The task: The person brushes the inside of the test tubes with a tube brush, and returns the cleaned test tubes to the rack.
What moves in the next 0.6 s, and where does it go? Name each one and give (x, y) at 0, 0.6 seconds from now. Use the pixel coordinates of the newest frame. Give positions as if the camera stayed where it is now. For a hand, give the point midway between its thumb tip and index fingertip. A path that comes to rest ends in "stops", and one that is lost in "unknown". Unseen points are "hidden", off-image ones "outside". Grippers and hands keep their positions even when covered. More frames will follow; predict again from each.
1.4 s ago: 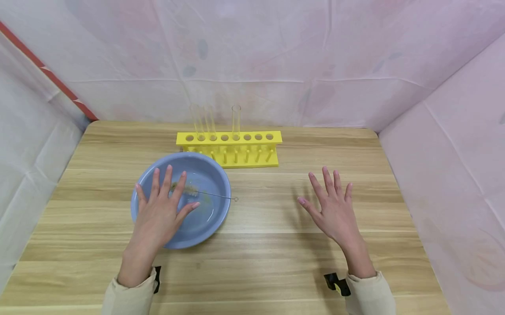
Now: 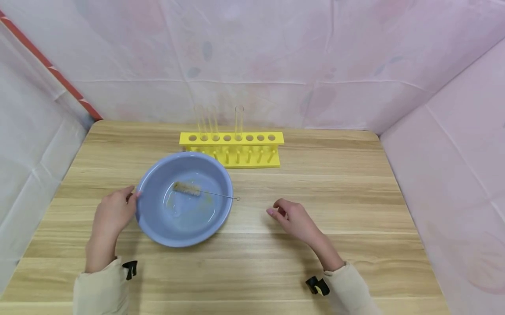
right hand: (278, 212) (253, 207)

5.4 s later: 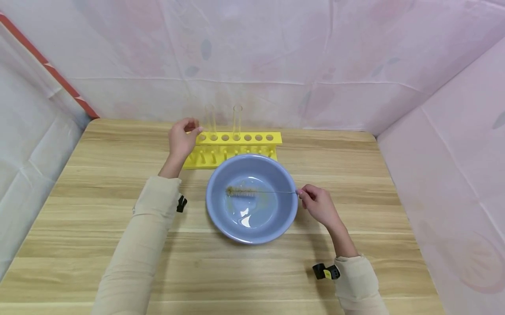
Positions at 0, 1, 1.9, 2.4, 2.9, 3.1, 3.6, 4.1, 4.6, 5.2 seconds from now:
wire test tube brush: (259, 192) (259, 192) (273, 191) (280, 175) (277, 174) (277, 175) (276, 176) (276, 182) stops
glass test tube: (194, 114) (190, 134) (192, 179) (192, 181) (196, 180) (196, 180) (196, 180) (196, 184) stops
left hand: (205, 124) (199, 133) (196, 182) (199, 183) (204, 182) (204, 182) (204, 182) (204, 186) stops
right hand: (308, 196) (308, 196) (324, 190) (336, 179) (334, 174) (335, 174) (333, 177) (331, 178) (330, 179) (328, 181)

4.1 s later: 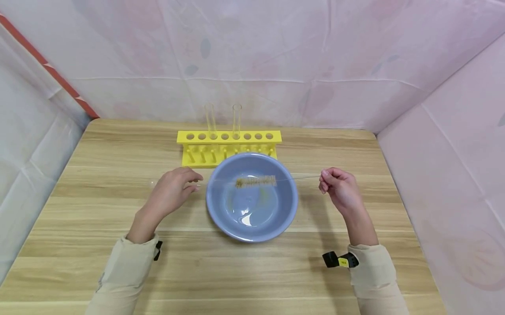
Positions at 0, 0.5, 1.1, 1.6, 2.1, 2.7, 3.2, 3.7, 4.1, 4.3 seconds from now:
wire test tube brush: (276, 180) (275, 181) (273, 179) (273, 182) (272, 183) (264, 182) (264, 183) (264, 174) (259, 170) (252, 169)
glass test tube: (196, 183) (197, 186) (196, 184) (197, 184) (197, 185) (201, 185) (201, 185) (200, 179) (202, 174) (206, 173)
left hand: (205, 185) (206, 188) (207, 187) (206, 187) (206, 188) (210, 188) (209, 187) (210, 181) (214, 176) (218, 175)
right hand: (331, 176) (330, 177) (328, 179) (327, 180) (326, 180) (318, 181) (320, 181) (321, 175) (316, 169) (310, 168)

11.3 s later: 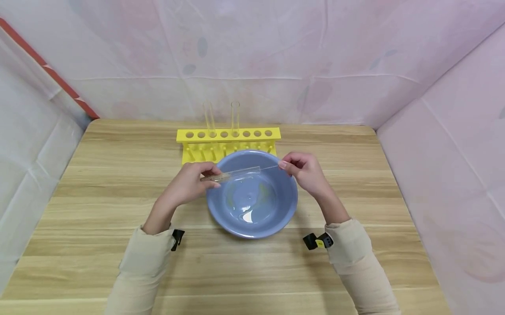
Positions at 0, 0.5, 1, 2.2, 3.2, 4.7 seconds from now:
wire test tube brush: hidden (237, 175) (237, 176) (240, 177) (243, 175) (253, 179)
glass test tube: hidden (215, 178) (216, 180) (215, 179) (208, 181) (205, 185)

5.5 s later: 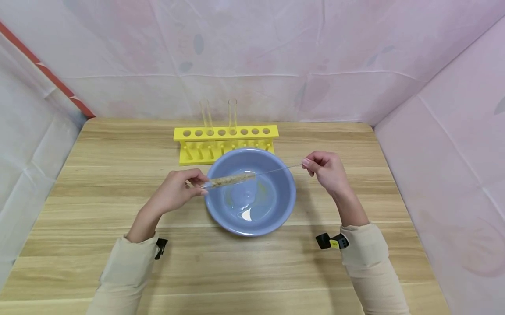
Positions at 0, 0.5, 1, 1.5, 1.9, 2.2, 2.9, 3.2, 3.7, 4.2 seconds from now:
wire test tube brush: (256, 175) (260, 176) (265, 175) (269, 175) (271, 175) (271, 176) (271, 177) (270, 179) (282, 174) (274, 178)
glass test tube: (201, 185) (199, 186) (198, 186) (197, 187) (196, 187) (194, 184) (191, 188) (189, 187) (182, 190) hidden
left hand: (213, 190) (212, 190) (210, 191) (209, 192) (208, 192) (206, 189) (204, 192) (201, 190) (192, 193) unknown
right hand: (313, 164) (317, 169) (323, 169) (327, 166) (330, 168) (328, 173) (329, 170) (327, 175) (338, 169) (330, 175)

